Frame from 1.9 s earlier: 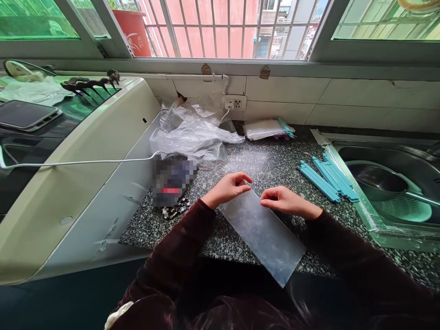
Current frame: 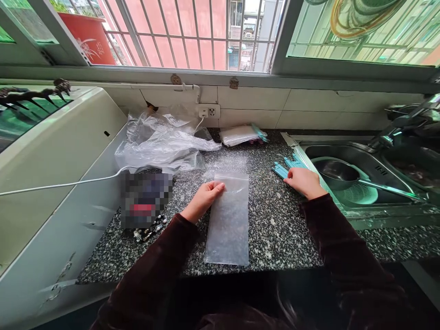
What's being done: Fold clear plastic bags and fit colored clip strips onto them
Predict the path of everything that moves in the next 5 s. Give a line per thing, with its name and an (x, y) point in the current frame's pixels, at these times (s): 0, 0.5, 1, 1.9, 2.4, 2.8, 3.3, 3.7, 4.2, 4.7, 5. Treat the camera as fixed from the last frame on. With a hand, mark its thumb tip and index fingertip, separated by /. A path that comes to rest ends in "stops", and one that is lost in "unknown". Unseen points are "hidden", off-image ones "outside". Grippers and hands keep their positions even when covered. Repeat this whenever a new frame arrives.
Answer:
small clear zip bag: (228, 220) (228, 222) (228, 224) (226, 232) (224, 229) (224, 232) (224, 230) stops
blue clip strip: hidden (280, 172) (255, 179) (239, 194) (237, 190) (236, 191) (240, 189) stops
left hand: (228, 184)/(222, 193) (229, 187)/(222, 194) (231, 189)/(229, 193) (238, 193)/(233, 198) (231, 185)/(226, 192) (235, 188)/(230, 195) (228, 186)/(230, 193) (224, 178)/(229, 192) stops
right hand: (281, 176)/(288, 179) (279, 176)/(283, 179) (257, 184)/(258, 185) (244, 195)/(240, 197) (257, 178)/(253, 180) (241, 195)/(241, 192) (245, 192)/(243, 190) stops

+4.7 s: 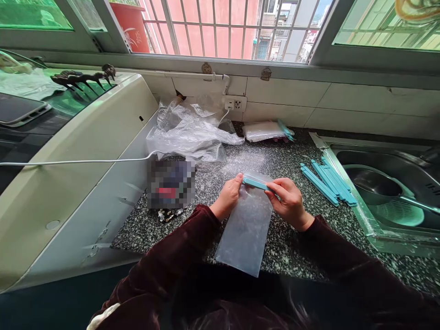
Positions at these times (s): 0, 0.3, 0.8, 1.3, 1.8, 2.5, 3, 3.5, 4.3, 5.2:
small clear zip bag: (245, 225) (245, 224) (246, 223) (246, 222) (245, 220) (244, 216) (243, 214) (240, 211) (239, 210) (238, 207)
blue clip strip: (261, 185) (261, 185) (262, 184) (271, 184) (275, 184) (285, 183) (284, 183) (283, 180) (282, 177) (280, 174)
left hand: (245, 170)/(251, 188) (246, 170)/(251, 188) (246, 169)/(251, 185) (245, 168)/(251, 185) (242, 168)/(251, 184) (239, 165)/(246, 181) (236, 163)/(244, 179) (231, 163)/(240, 178) (228, 160)/(237, 175) (223, 161)/(236, 170)
right hand: (267, 190)/(263, 186) (267, 190)/(263, 186) (269, 188)/(266, 183) (277, 185)/(275, 181) (283, 183)/(283, 178) (291, 180)/(292, 176) (295, 180)/(297, 179) (296, 180)/(298, 174) (300, 178)/(302, 172) (306, 174)/(306, 171)

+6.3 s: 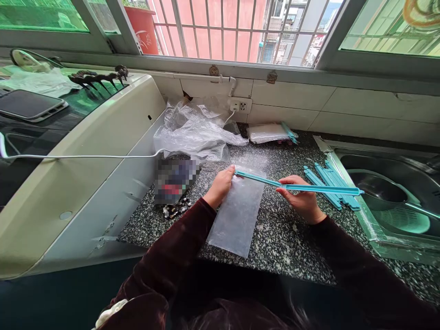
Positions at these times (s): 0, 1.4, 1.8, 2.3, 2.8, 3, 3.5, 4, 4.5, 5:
small clear zip bag: (237, 211) (247, 215) (246, 213) (244, 213) (243, 209) (243, 211) (245, 213) (246, 218) (245, 221) (245, 223)
blue clip strip: (285, 186) (288, 188) (285, 190) (281, 189) (277, 183) (277, 185) (279, 187) (273, 185) (260, 183) (257, 185)
left hand: (238, 162)/(242, 178) (253, 182)/(251, 187) (251, 179)/(248, 181) (249, 179)/(243, 182) (242, 175)/(237, 177) (243, 176)/(238, 178) (246, 179)/(240, 182) (251, 182)/(243, 186) (253, 184)/(246, 189) (255, 184)/(245, 190)
right hand: (277, 189)/(280, 184) (279, 188)/(281, 186) (276, 190)/(278, 187) (273, 190)/(274, 189) (282, 186)/(285, 180) (286, 185)/(286, 181) (284, 187)/(285, 181) (277, 190)/(280, 185) (272, 192)/(269, 187) (267, 193)/(264, 189)

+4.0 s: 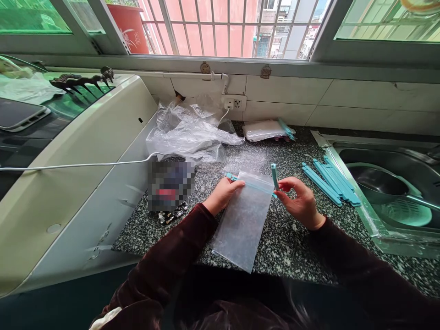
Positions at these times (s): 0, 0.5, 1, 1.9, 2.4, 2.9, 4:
small clear zip bag: (243, 220) (243, 223) (243, 225) (244, 225) (246, 220) (248, 220) (257, 207)
blue clip strip: (270, 185) (257, 183) (254, 185) (252, 186) (257, 186) (258, 184) (265, 177)
left hand: (248, 183)/(239, 187) (249, 185)/(243, 190) (252, 184)/(242, 191) (252, 181)/(240, 189) (249, 180)/(241, 186) (251, 183)/(243, 185) (258, 195)/(251, 199)
right hand: (275, 190)/(278, 184) (270, 192)/(267, 187) (265, 193)/(261, 189) (264, 194)/(259, 190) (277, 184)/(277, 171) (269, 194)/(268, 192) (278, 186)/(276, 182)

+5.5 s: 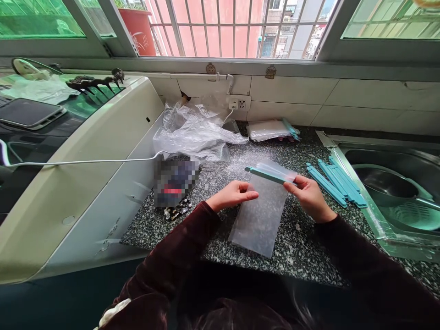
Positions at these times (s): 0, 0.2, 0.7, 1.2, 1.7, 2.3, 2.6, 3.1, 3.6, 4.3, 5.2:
small clear zip bag: (263, 208) (259, 220) (260, 212) (261, 205) (256, 191) (256, 198) (253, 214) (263, 180) (278, 134) (272, 127) (282, 127)
blue clip strip: (269, 176) (264, 185) (259, 180) (257, 174) (249, 166) (251, 171) (258, 181) (276, 156) (298, 124) (289, 127) (301, 132)
large crinkled clear plastic bag: (206, 135) (206, 135) (206, 135) (206, 135) (206, 135) (206, 135) (206, 135) (206, 135) (206, 135) (206, 135) (217, 146)
left hand: (262, 196)/(252, 200) (260, 189)/(254, 191) (256, 181)/(249, 181) (253, 178)/(246, 179) (244, 169)/(237, 174) (246, 171)/(242, 176) (255, 179)/(247, 185) (269, 166)/(264, 171) (264, 127)/(261, 128) (240, 121)/(243, 122) (200, 137)/(200, 133)
right hand: (283, 183)/(280, 180) (275, 190)/(272, 188) (271, 191)/(275, 196) (271, 190)/(273, 195) (269, 194)/(273, 201) (279, 183)/(279, 178) (277, 186)/(274, 182) (291, 165)/(289, 163) (303, 138)/(304, 138) (297, 131)/(297, 130) (246, 153)/(249, 154)

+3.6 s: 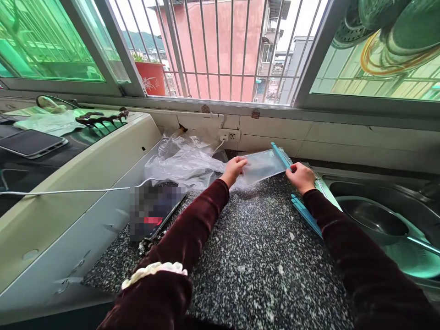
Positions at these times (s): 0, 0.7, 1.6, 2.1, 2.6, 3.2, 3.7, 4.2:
large crinkled clear plastic bag: (195, 168) (195, 168) (204, 176) (222, 197) (221, 241) (220, 279) (237, 284) (239, 281)
left hand: (249, 160)/(248, 160) (228, 153)/(231, 154) (190, 166)/(191, 162) (193, 197)/(195, 200) (194, 272)/(189, 257) (222, 323)/(223, 325) (231, 271)/(237, 245) (236, 234)/(238, 218)
right hand: (288, 170)/(289, 169) (282, 163)/(283, 161) (234, 181)/(237, 183) (259, 198)/(257, 199) (275, 221)/(272, 220) (256, 298)/(250, 296) (274, 298)/(267, 298) (281, 226)/(278, 223)

